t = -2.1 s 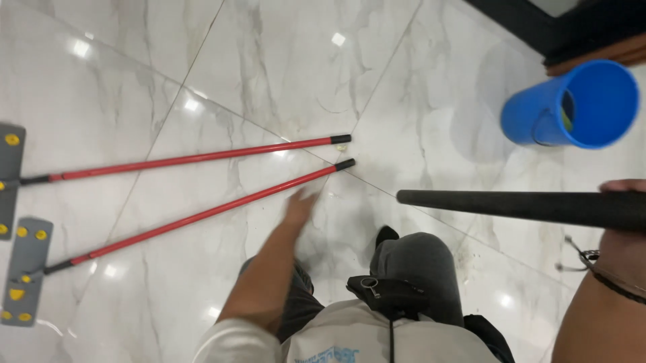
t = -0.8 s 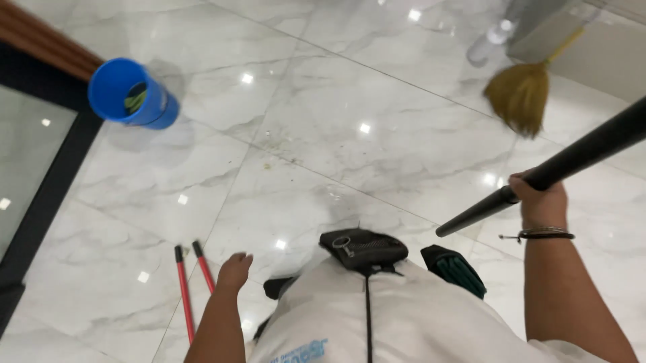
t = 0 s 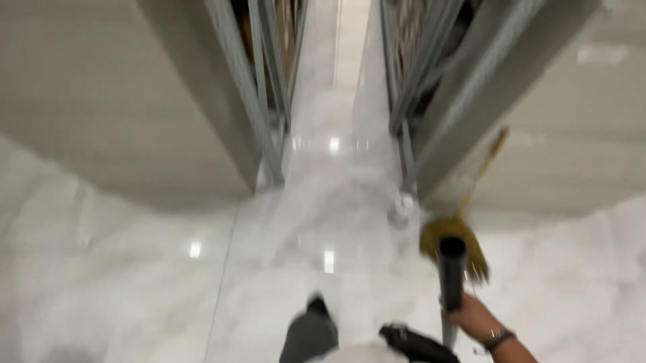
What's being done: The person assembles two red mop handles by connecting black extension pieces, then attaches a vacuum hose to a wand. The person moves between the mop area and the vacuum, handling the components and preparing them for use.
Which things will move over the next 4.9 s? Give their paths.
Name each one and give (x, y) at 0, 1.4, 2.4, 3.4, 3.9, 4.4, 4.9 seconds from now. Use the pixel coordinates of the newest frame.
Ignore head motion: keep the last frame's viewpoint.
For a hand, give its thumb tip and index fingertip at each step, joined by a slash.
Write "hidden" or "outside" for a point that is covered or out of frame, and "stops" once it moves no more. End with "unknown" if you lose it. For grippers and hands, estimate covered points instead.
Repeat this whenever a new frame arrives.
black vacuum wand tube: (451, 287) (436, 141) (398, 22) outside outside outside outside
right hand: (441, 307)/(439, 294) (434, 161)/(436, 156) (384, 21)/(384, 18) outside outside outside outside

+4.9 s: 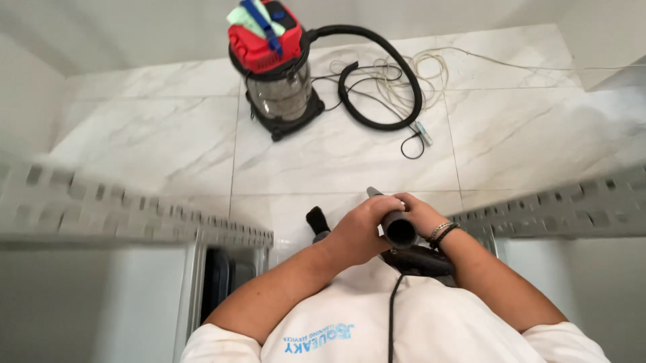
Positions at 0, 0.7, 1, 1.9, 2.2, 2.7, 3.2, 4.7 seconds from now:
black vacuum wand tube: (391, 216) (438, 124) (464, 136) (417, 136) stops
left hand: (396, 240)/(401, 207) (444, 45)/(459, 28) (395, 56)/(395, 51) (376, 69)/(376, 70) (377, 76)/(382, 76) (367, 111)/(367, 113) (336, 106)/(335, 112) (367, 180)/(372, 181)
right hand: (395, 209)/(391, 197) (446, 80)/(458, 72) (494, 83)/(506, 86) (405, 171)/(397, 164) (427, 148)/(423, 146) (458, 229)/(455, 232) (437, 171)/(436, 176) (371, 216)/(374, 219)

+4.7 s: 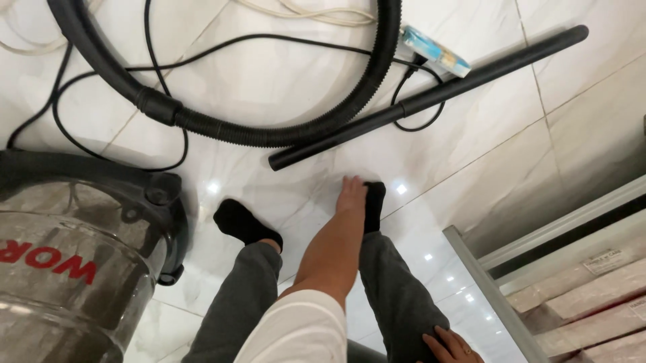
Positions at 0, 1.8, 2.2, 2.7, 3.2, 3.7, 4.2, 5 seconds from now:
black vacuum wand tube: (429, 98) (498, 182) (484, 206) (517, 254) (621, 231) (582, 271) (620, 161) hidden
black ribbed vacuum hose with curved handle: (384, 50) (382, 27) outside hidden hidden hidden hidden hidden
left hand: (357, 207)/(362, 189) (243, 149)/(248, 144) outside/(321, 335) unknown
right hand: (426, 357)/(426, 334) (439, 341)/(433, 320) (412, 328)/(407, 299) outside unknown

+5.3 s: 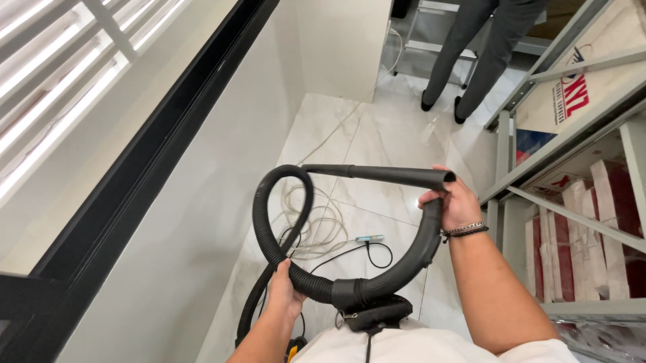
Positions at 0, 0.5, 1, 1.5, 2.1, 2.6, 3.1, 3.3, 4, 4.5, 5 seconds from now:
black vacuum wand tube: (371, 172) (339, 202) (356, 213) (435, 145) (398, 135) (390, 137) (378, 156) (351, 170) (364, 173) (364, 190) (360, 185)
black ribbed vacuum hose with curved handle: (293, 170) (295, 171) (340, 177) (364, 209) (272, 282) (280, 272) (371, 286) (360, 288) (392, 301) (309, 282) (389, 292)
left hand: (287, 260)/(291, 263) (321, 241)/(307, 231) (357, 226)/(367, 239) (409, 242)/(427, 219) (408, 191)/(430, 169) (411, 170)/(430, 161) (393, 168)/(409, 172) (368, 163)/(377, 170) (384, 177)/(385, 180) (389, 193)/(389, 197) (389, 199)/(389, 204)
right hand: (449, 178)/(438, 167) (396, 216)/(379, 201) (429, 227)/(424, 209) (452, 149)/(430, 157) (469, 166)/(474, 142) (433, 251)/(427, 232) (437, 266)/(457, 229) (492, 302)/(504, 259) (544, 314)/(527, 272) (496, 301)/(494, 268) (486, 311)/(486, 267)

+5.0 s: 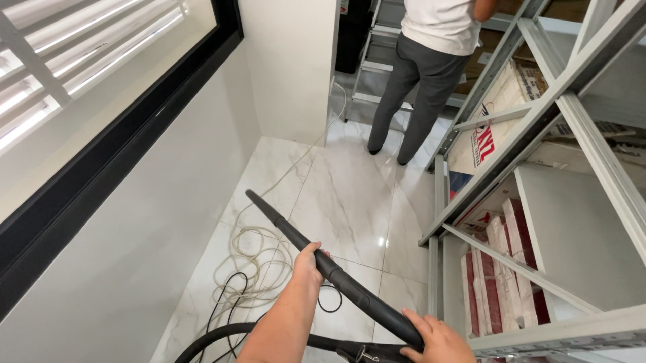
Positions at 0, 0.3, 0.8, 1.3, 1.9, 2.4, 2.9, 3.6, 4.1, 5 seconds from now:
black vacuum wand tube: (288, 229) (287, 225) (286, 216) (319, 228) (322, 230) (337, 237) (341, 221) (315, 290) (330, 303) outside
black ribbed vacuum hose with curved handle: (313, 341) (309, 337) (319, 341) (271, 331) (255, 337) (285, 349) (273, 354) outside (261, 359) outside
left hand: (319, 242)/(320, 247) (320, 243)/(319, 248) (318, 233)/(322, 238) (364, 272)/(362, 273) (382, 286)/(385, 293) (302, 298)/(304, 299) outside outside outside outside
right hand: (405, 354)/(404, 307) (410, 347)/(401, 307) (389, 343)/(387, 305) (377, 328)/(385, 300) (381, 296)/(377, 300) (406, 306)/(404, 318) (408, 276)/(411, 292) (405, 311)/(413, 319) outside outside

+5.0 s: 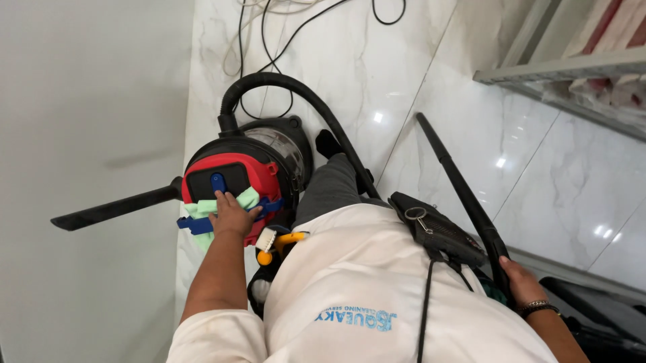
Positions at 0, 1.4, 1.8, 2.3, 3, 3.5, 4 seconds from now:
black vacuum wand tube: (447, 163) (416, 162) (401, 127) (433, 109) (350, 74) (350, 57) outside
black ribbed vacuum hose with curved handle: (331, 121) (337, 130) (344, 132) (335, 131) (313, 101) (304, 96) (330, 55)
left hand: (261, 207)/(225, 191) (260, 206)/(228, 191) (260, 207)/(228, 191) (262, 206)/(229, 191) (262, 210)/(231, 194) (265, 209)/(232, 193) (281, 182)/(249, 183)
right hand: (502, 256)/(501, 265) (472, 248)/(471, 258) (449, 206)/(449, 218) (476, 179)/(469, 191) (409, 152)/(416, 148) (424, 122)/(430, 128) outside/(433, 4)

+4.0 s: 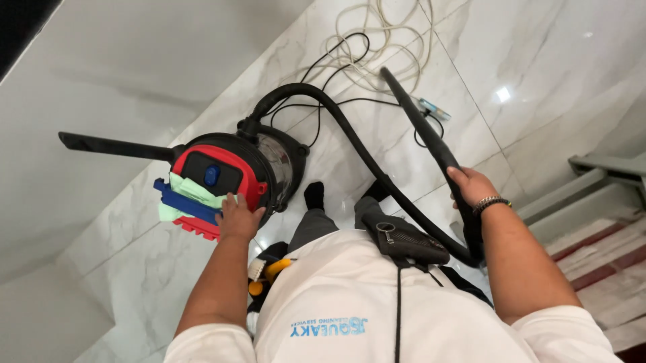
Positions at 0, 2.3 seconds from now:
black vacuum wand tube: (408, 105) (321, 64)
black ribbed vacuum hose with curved handle: (363, 153) (395, 147)
left hand: (264, 210)/(239, 192) outside
right hand: (449, 169)/(449, 176) outside

